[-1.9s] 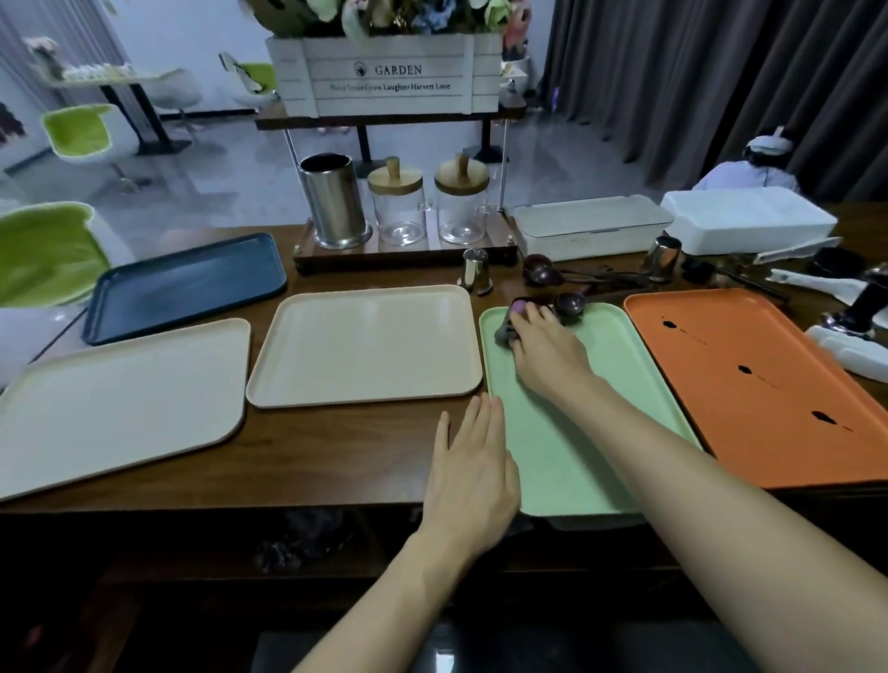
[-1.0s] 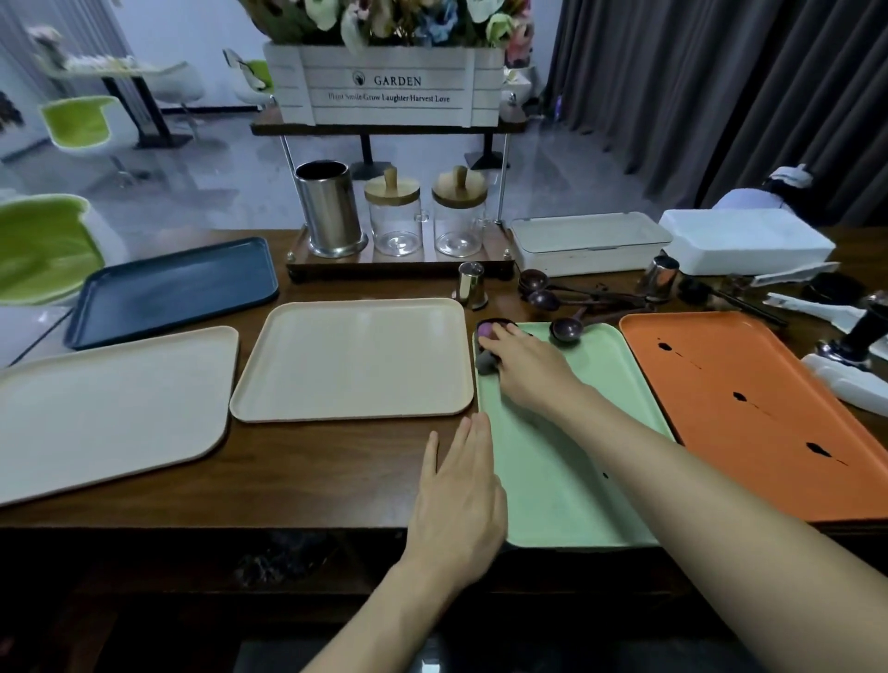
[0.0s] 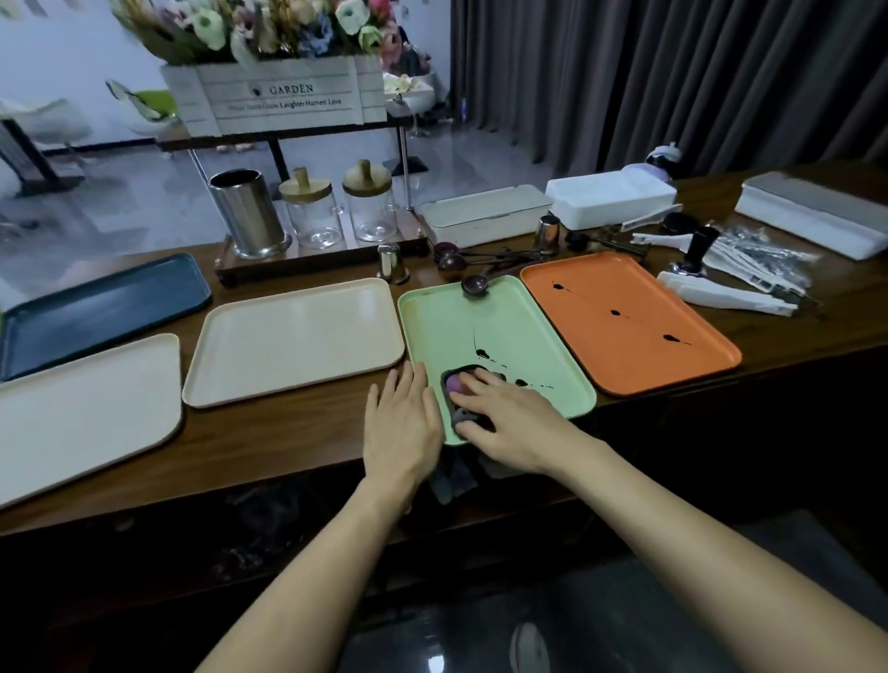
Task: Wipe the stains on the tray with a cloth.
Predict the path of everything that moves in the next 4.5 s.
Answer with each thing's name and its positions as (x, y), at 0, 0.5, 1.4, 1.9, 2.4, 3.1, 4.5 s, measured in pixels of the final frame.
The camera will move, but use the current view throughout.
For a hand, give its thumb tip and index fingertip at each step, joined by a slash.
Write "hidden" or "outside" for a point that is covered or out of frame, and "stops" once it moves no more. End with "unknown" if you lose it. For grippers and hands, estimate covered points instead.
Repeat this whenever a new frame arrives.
gray and purple cloth: (463, 397) (545, 381) (488, 329) (494, 385) (457, 349) (429, 350) (458, 294)
left hand: (425, 388)/(417, 359) (424, 394)/(418, 359) (425, 399)/(418, 359) (424, 397)/(414, 352) (422, 398)/(417, 352) (421, 385)/(403, 353) (426, 399)/(434, 367)
right hand: (459, 420)/(447, 391) (546, 395)/(532, 371) (488, 339)/(480, 324) (503, 399)/(478, 379) (465, 359)/(445, 347) (436, 362)/(423, 357) (461, 296)/(457, 295)

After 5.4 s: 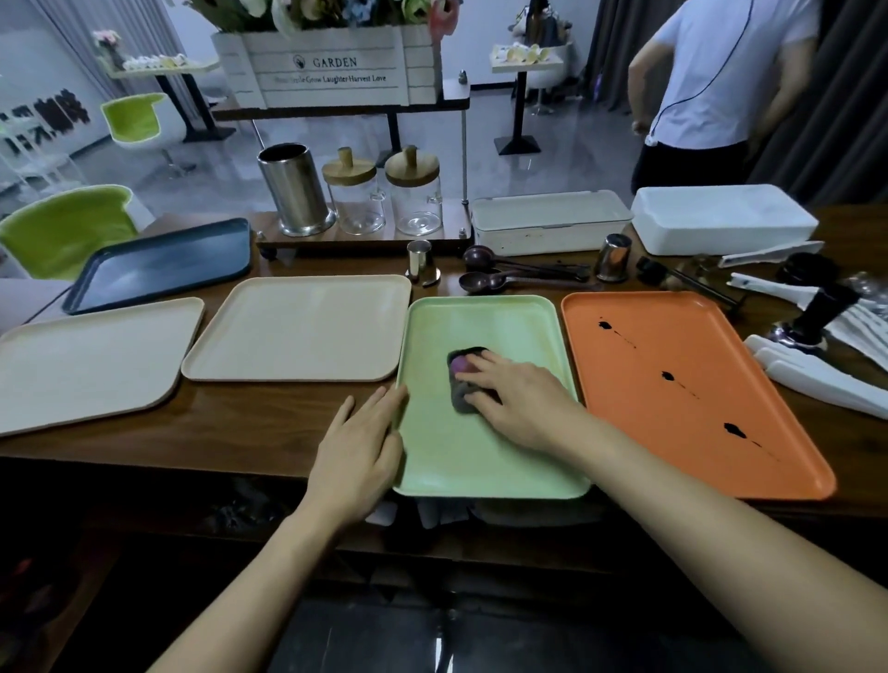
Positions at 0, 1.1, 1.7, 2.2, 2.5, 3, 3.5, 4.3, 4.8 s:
gray and purple cloth: (465, 377) (470, 382) (456, 347) (448, 315) (458, 343) (469, 338) (430, 345) (413, 352) (419, 336)
left hand: (389, 431)/(404, 384) (423, 390)/(455, 353) (434, 369)/(439, 335) (436, 326)/(420, 325) (434, 316)/(439, 322) (443, 328)/(446, 323) (403, 381)/(400, 357) (403, 394)/(387, 388) (404, 424)/(396, 384)
right hand: (472, 387)/(457, 369) (490, 379)/(478, 362) (486, 315)/(476, 307) (490, 299)/(479, 282) (473, 376)/(461, 361) (453, 362)/(461, 319) (433, 353)/(432, 330) (404, 356)/(413, 341) (417, 328)/(422, 327)

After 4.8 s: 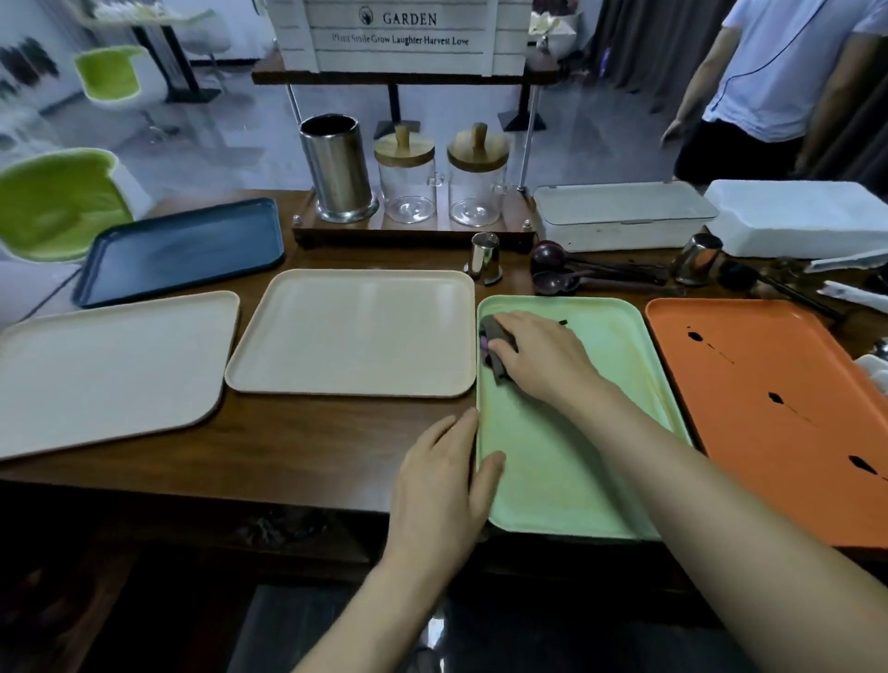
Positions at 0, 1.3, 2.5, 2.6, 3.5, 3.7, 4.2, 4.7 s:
gray and purple cloth: (495, 346) (532, 492) (528, 379) (516, 419) (573, 317) (592, 317) (624, 437) (602, 334)
left hand: (504, 455)/(485, 406) (556, 532)/(486, 406) (527, 495)/(490, 410) (531, 492)/(494, 406) (521, 522)/(486, 457) (520, 516)/(485, 454) (533, 496)/(490, 421) (547, 510)/(493, 415)
right hand: (496, 337)/(498, 335) (548, 501)/(511, 468) (537, 390)/(532, 353) (523, 432)/(512, 384) (570, 320)/(585, 313) (595, 318)/(607, 318) (631, 438)/(634, 393) (610, 334)/(609, 331)

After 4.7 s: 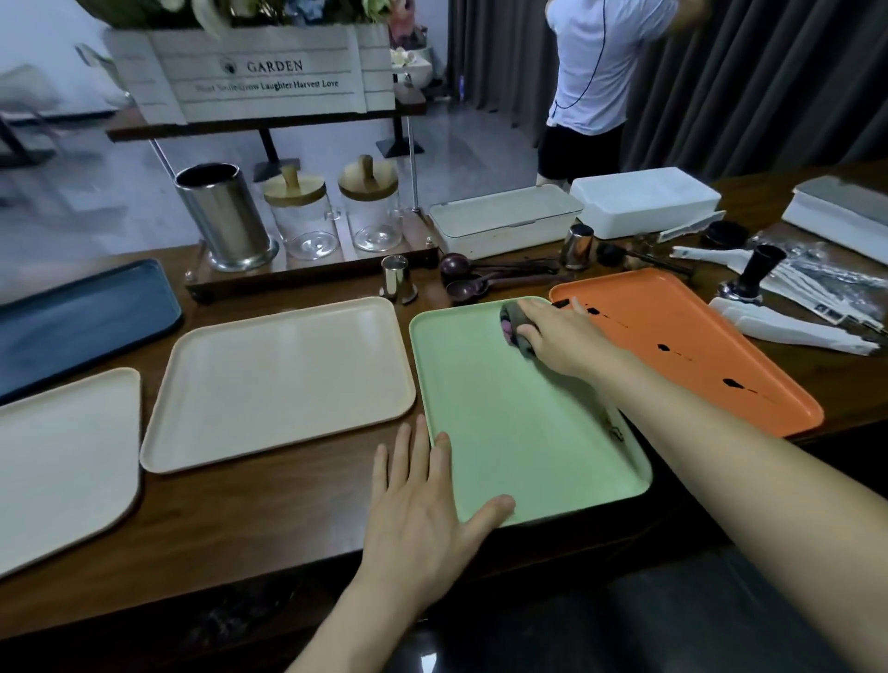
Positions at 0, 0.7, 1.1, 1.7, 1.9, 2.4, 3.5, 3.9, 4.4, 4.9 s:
gray and purple cloth: (518, 326) (593, 462) (553, 385) (526, 469) (526, 468) (479, 448) (555, 378) (502, 478) (433, 358) (540, 451)
left hand: (509, 496)/(440, 424) (541, 519)/(446, 421) (541, 520)/(448, 425) (538, 515)/(446, 421) (537, 516)/(446, 422) (532, 515)/(435, 407) (533, 511)/(440, 416) (537, 524)/(439, 406) (534, 517)/(431, 406) (530, 517)/(451, 413)
right hand: (524, 325)/(523, 322) (612, 477)/(595, 417) (571, 387)/(554, 351) (551, 471)/(515, 423) (555, 475)/(525, 421) (493, 450)/(467, 401) (575, 376)/(553, 353) (523, 483)/(486, 443) (451, 365)/(443, 362) (559, 449)/(534, 407)

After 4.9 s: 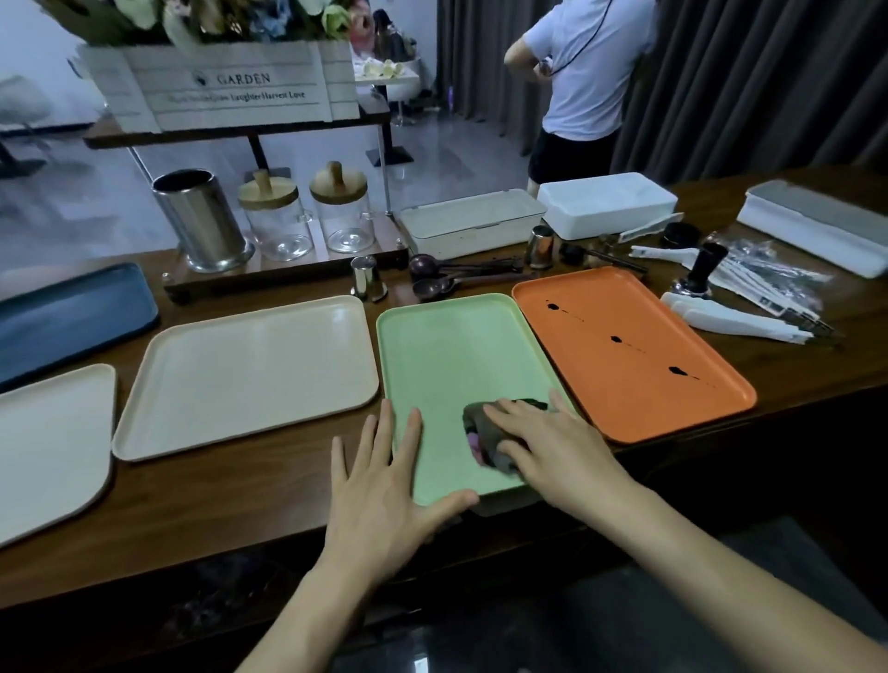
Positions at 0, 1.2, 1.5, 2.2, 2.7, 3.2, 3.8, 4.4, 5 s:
gray and purple cloth: (490, 433) (471, 435) (512, 429) (623, 354) (629, 357) (544, 292) (566, 337) (576, 346) (536, 305)
left hand: (475, 491)/(408, 400) (473, 490)/(395, 398) (475, 491)/(399, 400) (607, 375)/(530, 326) (572, 360)/(541, 339) (571, 358)/(544, 331) (562, 362)/(529, 341) (557, 366)/(526, 350) (571, 399)/(536, 368)
right hand: (506, 430)/(486, 393) (489, 438)/(461, 402) (523, 434)/(507, 395) (642, 354)/(618, 321) (633, 369)/(615, 328) (546, 303)/(538, 283) (572, 343)/(557, 322) (587, 355)/(558, 330) (546, 307)/(532, 295)

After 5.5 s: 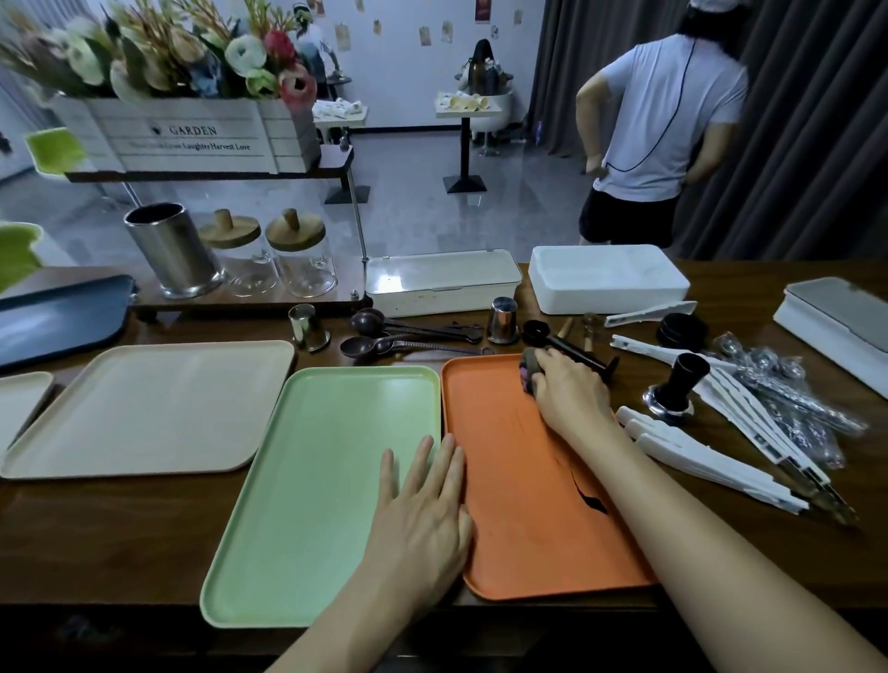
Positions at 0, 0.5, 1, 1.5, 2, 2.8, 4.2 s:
gray and purple cloth: (533, 369) (511, 468) (538, 405) (596, 514) (615, 536) (466, 430) (511, 533)
left hand: (462, 506)/(453, 454) (459, 516)/(448, 466) (463, 504)/(457, 438) (489, 524)/(454, 455) (513, 610)/(458, 475) (507, 595)/(472, 484) (512, 606)/(478, 499)
right hand: (540, 371)/(538, 363) (520, 472)/(503, 429) (548, 406)/(540, 378) (607, 518)/(575, 462) (635, 559)/(594, 500) (457, 442)/(465, 427) (513, 551)/(511, 489)

